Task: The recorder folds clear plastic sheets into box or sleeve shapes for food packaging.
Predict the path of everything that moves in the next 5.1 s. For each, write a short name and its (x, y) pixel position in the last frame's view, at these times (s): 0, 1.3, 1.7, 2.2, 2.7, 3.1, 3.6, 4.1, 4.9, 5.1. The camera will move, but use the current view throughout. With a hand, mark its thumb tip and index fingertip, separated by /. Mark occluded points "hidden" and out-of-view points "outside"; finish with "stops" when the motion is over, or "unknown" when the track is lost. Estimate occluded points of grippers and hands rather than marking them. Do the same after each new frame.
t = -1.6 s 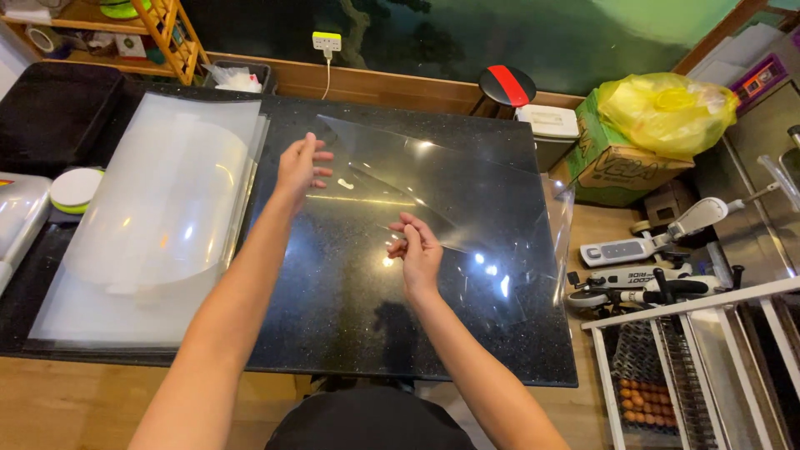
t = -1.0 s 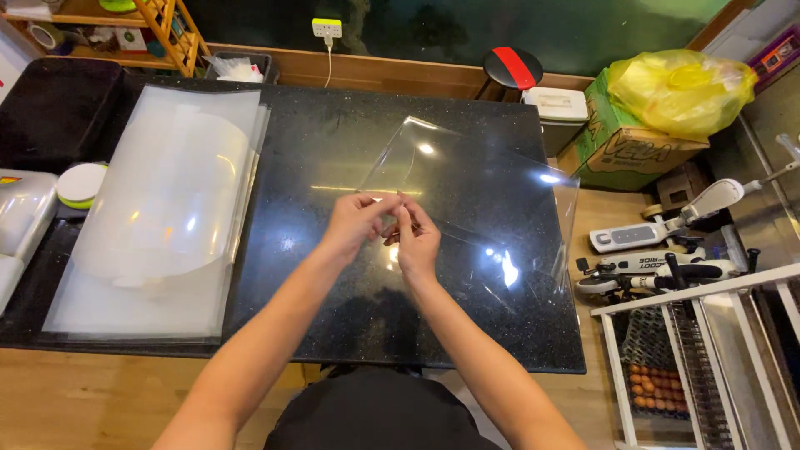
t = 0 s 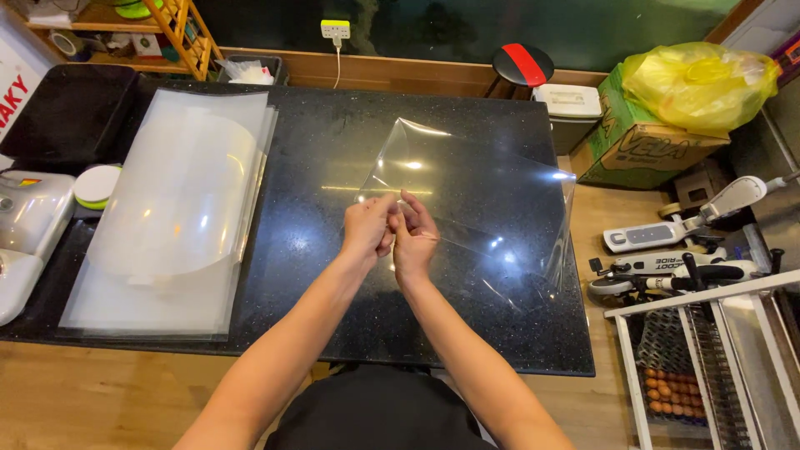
clear plastic sheet: (462, 207) (459, 215) (460, 218) (460, 216) (459, 218) (473, 221) (478, 228) (477, 223) (473, 222) (471, 220)
left hand: (394, 200)/(396, 213) (393, 208)/(398, 217) (394, 211)/(392, 222) (392, 209)/(393, 225) (389, 218)/(390, 236) (404, 230)/(405, 217) (416, 244)/(425, 227) (423, 240)/(426, 223) (418, 237)/(423, 218) (413, 235)/(421, 220)
right hand: (394, 213)/(404, 192) (389, 220)/(400, 198) (387, 221)/(398, 199) (383, 224)/(399, 197) (386, 231)/(394, 213) (409, 233)/(408, 234) (418, 238)/(412, 237) stops

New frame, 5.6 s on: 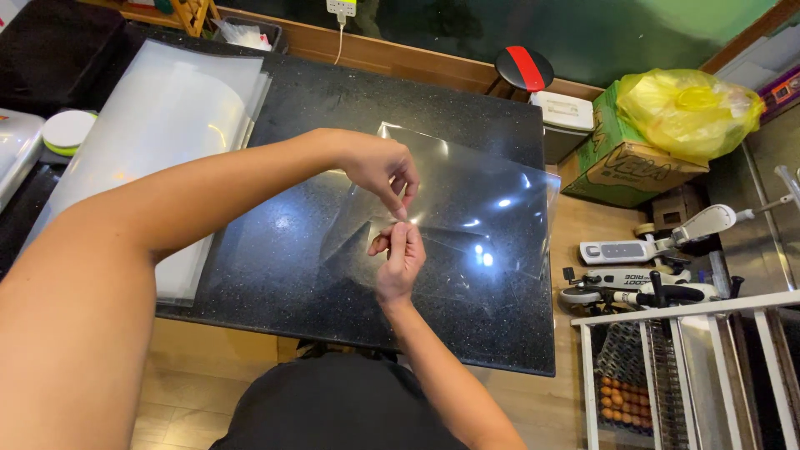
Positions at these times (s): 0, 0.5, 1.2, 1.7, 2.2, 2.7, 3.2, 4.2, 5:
clear plastic sheet: (445, 217) (446, 215) (416, 147) (384, 176) (385, 189) (371, 174) (375, 175) (358, 177) (361, 171)
left hand: (397, 222)/(397, 212) (398, 216)/(402, 181) (230, 241)/(300, 272) (219, 171)/(303, 169) (356, 164)/(374, 161) (383, 193)/(400, 192) (400, 217)/(410, 211) (424, 218)/(434, 214) (416, 217)/(431, 212)
right hand: (401, 226)/(385, 236) (406, 224)/(390, 239) (395, 99)/(375, 76) (485, 244)/(493, 251) (449, 273)/(445, 273) (462, 252)/(500, 243) (426, 230)/(431, 212) (421, 217)/(426, 213) (417, 224)/(420, 220)

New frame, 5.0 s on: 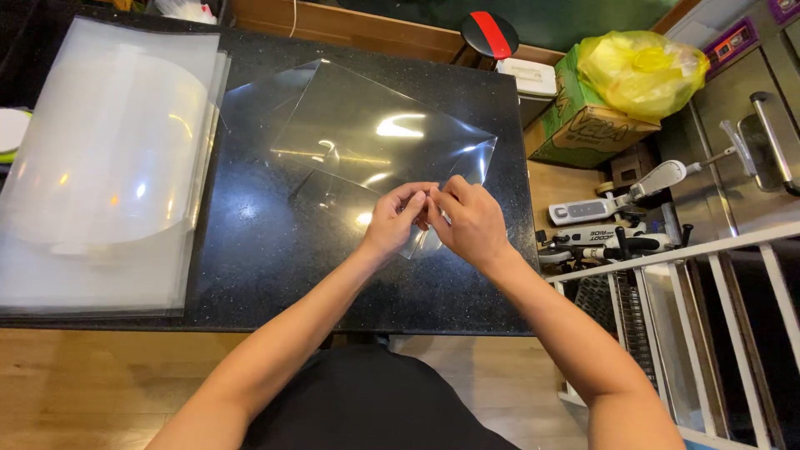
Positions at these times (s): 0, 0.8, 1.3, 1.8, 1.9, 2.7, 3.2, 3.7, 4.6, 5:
clear plastic sheet: (365, 153) (364, 151) (366, 155) (366, 157) (366, 157) (362, 156) (372, 152) (395, 161) (410, 175) (413, 177)
left hand: (423, 195)/(437, 189) (416, 198)/(421, 202) (416, 208)/(420, 216) (420, 208)/(420, 221) (420, 207)/(418, 222) (378, 191)/(395, 212) (215, 121)/(196, 93) (314, 169)/(323, 148) (330, 178)/(337, 165) (334, 185)/(344, 169)
right hand: (430, 204)/(434, 198) (426, 212)/(428, 189) (428, 219)/(430, 201) (431, 220)/(434, 204) (430, 221)/(434, 203) (391, 279)/(391, 278) (324, 162)/(315, 149) (336, 172)/(331, 159) (340, 179)/(338, 167) (342, 176)/(339, 166)

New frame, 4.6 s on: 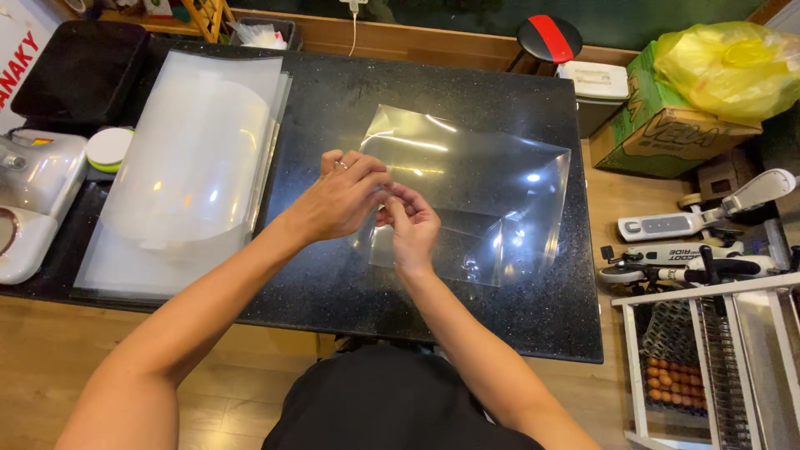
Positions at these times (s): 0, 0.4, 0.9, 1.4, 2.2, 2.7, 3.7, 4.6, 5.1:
clear plastic sheet: (460, 194) (463, 197) (465, 196) (467, 200) (457, 188) (458, 185) (449, 172) (430, 165) (405, 216)
left hand: (380, 197)/(387, 184) (383, 204)/(393, 189) (390, 206)/(406, 187) (406, 226)/(409, 212) (408, 213)/(413, 200) (409, 210)/(412, 191) (406, 195)/(408, 187) (349, 197)/(350, 190) (329, 297)/(304, 250)
right hand: (391, 197)/(390, 185) (393, 194)/(390, 184) (393, 206)/(400, 191) (410, 222)/(404, 220) (415, 217)/(407, 216) (410, 212)/(402, 214) (406, 220)/(398, 229) (517, 172)/(515, 171) (468, 304)/(497, 267)

